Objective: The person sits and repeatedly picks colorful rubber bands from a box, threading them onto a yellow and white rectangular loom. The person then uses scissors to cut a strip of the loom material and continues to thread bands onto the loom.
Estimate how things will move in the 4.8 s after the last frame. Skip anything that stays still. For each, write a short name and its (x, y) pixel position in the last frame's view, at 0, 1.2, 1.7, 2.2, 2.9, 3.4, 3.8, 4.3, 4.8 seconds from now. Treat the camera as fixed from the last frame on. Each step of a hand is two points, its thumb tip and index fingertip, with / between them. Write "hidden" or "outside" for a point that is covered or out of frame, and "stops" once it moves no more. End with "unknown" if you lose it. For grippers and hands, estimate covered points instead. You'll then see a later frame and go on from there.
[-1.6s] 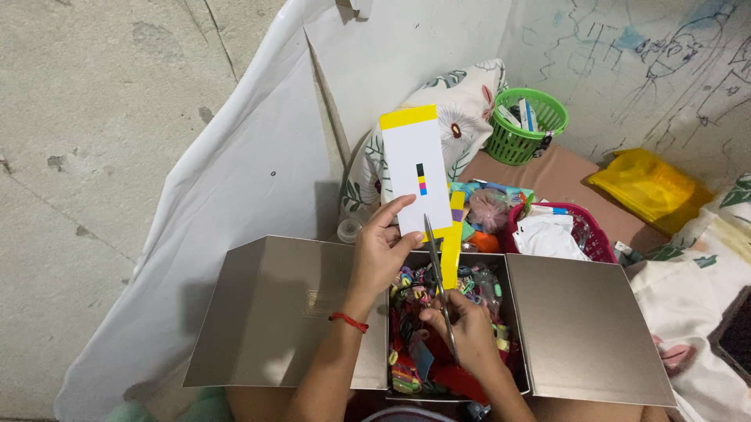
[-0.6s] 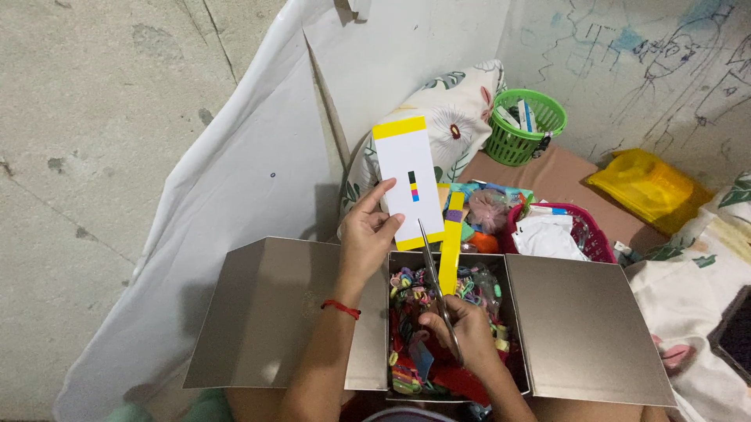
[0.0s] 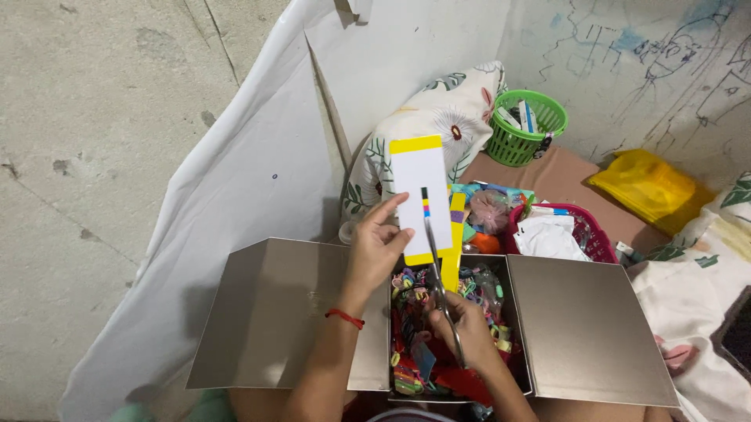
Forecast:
metal scissors: (439, 282) (445, 280) (446, 280) (448, 282) (449, 281) (448, 280) (453, 271) stops
white card with yellow ends: (420, 199) (429, 203) (434, 222) (437, 228) (434, 229) (433, 237) (438, 248) stops
left hand: (412, 232)/(405, 194) (421, 235)/(413, 197) (427, 230)/(422, 194) (429, 235)/(425, 199) (428, 236)/(421, 200) (425, 222)/(419, 190) (432, 231)/(426, 200) stops
right hand: (427, 311)/(428, 311) (424, 310)/(437, 314) (432, 304)/(431, 299) (428, 306)/(433, 298) (427, 309)/(435, 305) (430, 307)/(432, 295) (437, 305)/(436, 283) (444, 307)/(441, 287) (440, 306)/(441, 291)

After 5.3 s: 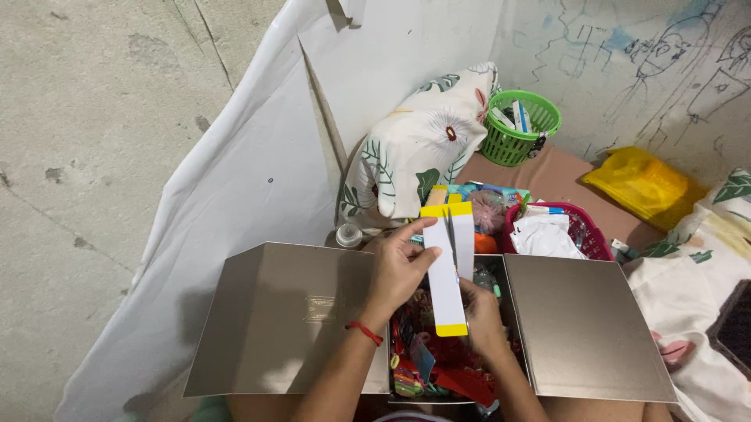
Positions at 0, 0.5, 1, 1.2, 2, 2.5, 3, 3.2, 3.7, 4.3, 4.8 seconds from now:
metal scissors: (454, 260) (454, 263) (459, 259) (457, 260) (490, 214) (502, 201) (560, 198) (555, 198) (495, 188) stops
white card with yellow ends: (442, 271) (442, 274) (446, 277) (443, 276) (410, 258) (414, 262) (414, 265) (415, 266) (417, 267) (412, 257) (407, 260)
narrow white strip with yellow ends and color marks: hidden hidden (457, 245) (457, 245) (457, 245) (457, 245) (457, 245) (457, 245) (457, 245) (444, 262) (451, 263)
left hand: (437, 251)/(433, 221) (439, 253)/(434, 224) (444, 258)/(441, 229) (440, 257)/(435, 229) (408, 249)/(399, 219) (413, 252)/(404, 223) (413, 254)/(406, 225) (413, 254)/(406, 226) (416, 252)/(410, 224) (408, 247)/(409, 236) (402, 265)/(409, 249)
right hand: (442, 301)/(443, 277) (439, 306)/(443, 282) (445, 302)/(449, 279) (445, 299)/(446, 281) (491, 228)/(494, 221) (502, 216)/(506, 204) (570, 220)/(573, 211) (577, 211)/(575, 204) (515, 201)/(510, 195) (441, 247)/(453, 240) (447, 240)/(443, 234)

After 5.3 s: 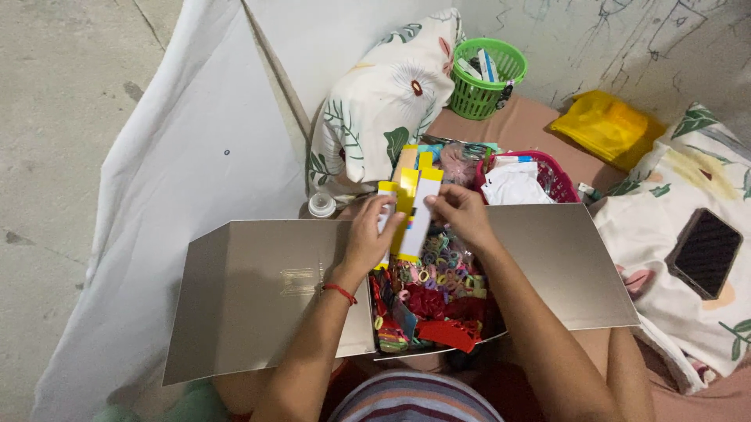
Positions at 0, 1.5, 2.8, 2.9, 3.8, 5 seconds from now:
narrow white strip with yellow ends and color marks: (420, 216) (373, 274) stops
yellow strip wrapped with purple bands: (425, 162) (427, 174) (403, 227) (403, 227) (400, 223) (410, 218)
small purple rubber band: hidden (466, 229) (422, 242) (421, 242) (422, 245) (448, 214)
left hand: (401, 218)/(394, 205) (438, 192)/(434, 180) (420, 245)/(411, 228) (418, 246)/(412, 229) (411, 241)/(404, 218) (404, 233)/(404, 207)
right hand: (430, 201)/(428, 198) (470, 231)/(466, 225) (428, 249)/(426, 246) (429, 249)/(429, 250) (429, 242)/(417, 233) (444, 219)/(441, 206)

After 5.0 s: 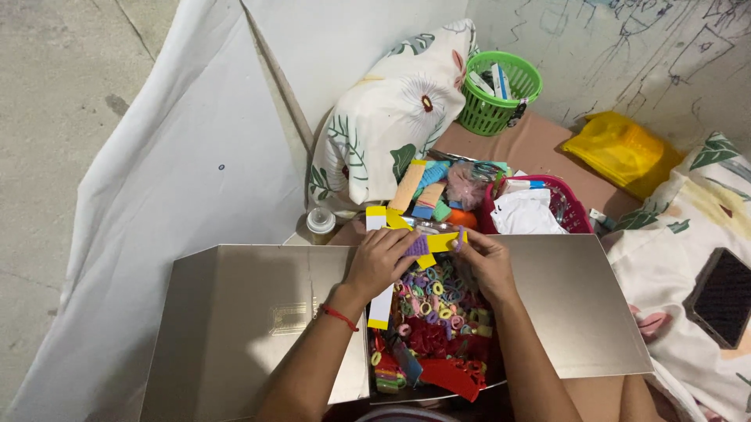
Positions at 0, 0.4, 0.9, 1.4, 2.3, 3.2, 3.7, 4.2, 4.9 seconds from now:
yellow strip wrapped with purple bands: (422, 245) (421, 245) (420, 244) (418, 241) (414, 243) (412, 242) (409, 246) (401, 238) (398, 246)
small purple rubber band: (461, 238) (456, 240) (449, 239) (447, 235) (447, 236) (421, 242) hidden hidden hidden
left hand: (414, 259)/(416, 232) (412, 260)/(414, 232) (411, 259)/(413, 231) (408, 257)/(410, 228) (408, 258)/(408, 229) (413, 261)/(409, 224) (410, 261)/(405, 231) (403, 251)/(396, 221) (404, 262)/(395, 232)
right hand: (456, 243)/(454, 229) (457, 244)/(456, 239) (475, 226)/(467, 220) (485, 187)/(485, 194) (459, 229)/(454, 225) (433, 238)/(422, 244) (419, 251)/(416, 251) (424, 281)/(421, 274) (428, 264)/(422, 267)

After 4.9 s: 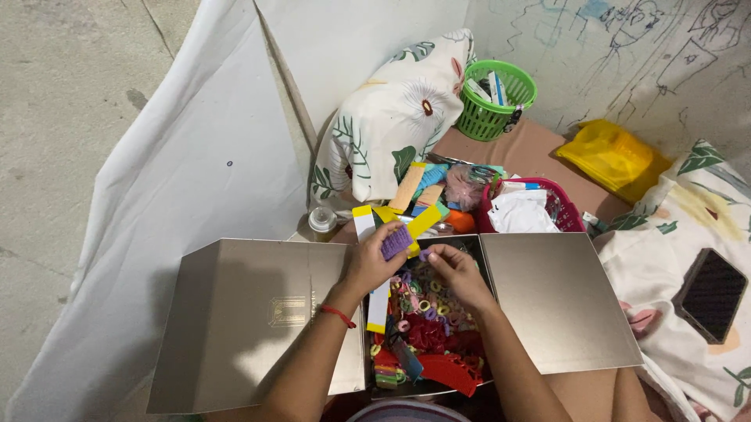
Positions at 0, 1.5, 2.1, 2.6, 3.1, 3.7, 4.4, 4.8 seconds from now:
yellow strip wrapped with purple bands: (402, 237) (406, 242) (408, 230) (419, 244) (421, 246) (419, 246) (416, 244) (409, 228)
small purple rubber band: (425, 254) (420, 260) (463, 239) (458, 239) (436, 246) (423, 247) hidden hidden
left hand: (408, 252)/(400, 224) (407, 253)/(402, 228) (407, 245)/(404, 216) (413, 258)/(420, 232) (420, 261)/(419, 232) (417, 264)/(423, 232) (417, 260)/(418, 229) (413, 242)/(405, 213)
right hand: (430, 255)/(425, 258) (427, 263)/(414, 254) (456, 246)/(457, 228) (448, 249)/(452, 229) (441, 246)/(437, 246) (427, 253)/(424, 256) (426, 253)/(421, 252) (417, 269)/(414, 262)

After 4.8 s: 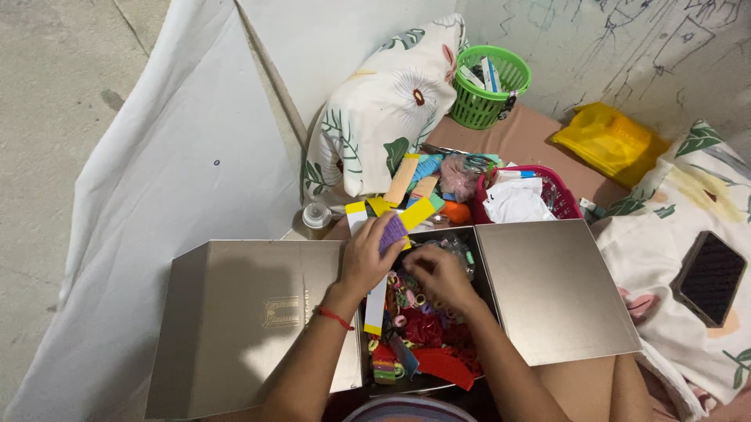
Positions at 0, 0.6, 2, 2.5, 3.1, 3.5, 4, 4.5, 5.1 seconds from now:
yellow strip wrapped with purple bands: (398, 227) (392, 226) (402, 241) (416, 232) (415, 245) (416, 248) (412, 243) (411, 244) (407, 239)
small purple rubber band: hidden (416, 250) (409, 261) (458, 237) (439, 245) (424, 249) hidden hidden hidden
left hand: (402, 241)/(393, 212) (399, 243)/(389, 211) (401, 255)/(403, 226) (411, 248)/(416, 220) (411, 259)/(414, 233) (416, 263)/(417, 234) (414, 258)/(413, 228) (415, 260)/(413, 231) (412, 253)/(408, 221)
right hand: (408, 268)/(405, 261) (419, 254)/(415, 251) (419, 261)/(407, 257) (456, 243)/(458, 229) (443, 246)/(438, 243) (430, 253)/(428, 250) (424, 255)/(421, 256) (422, 251)/(420, 252) (425, 313)/(412, 305)

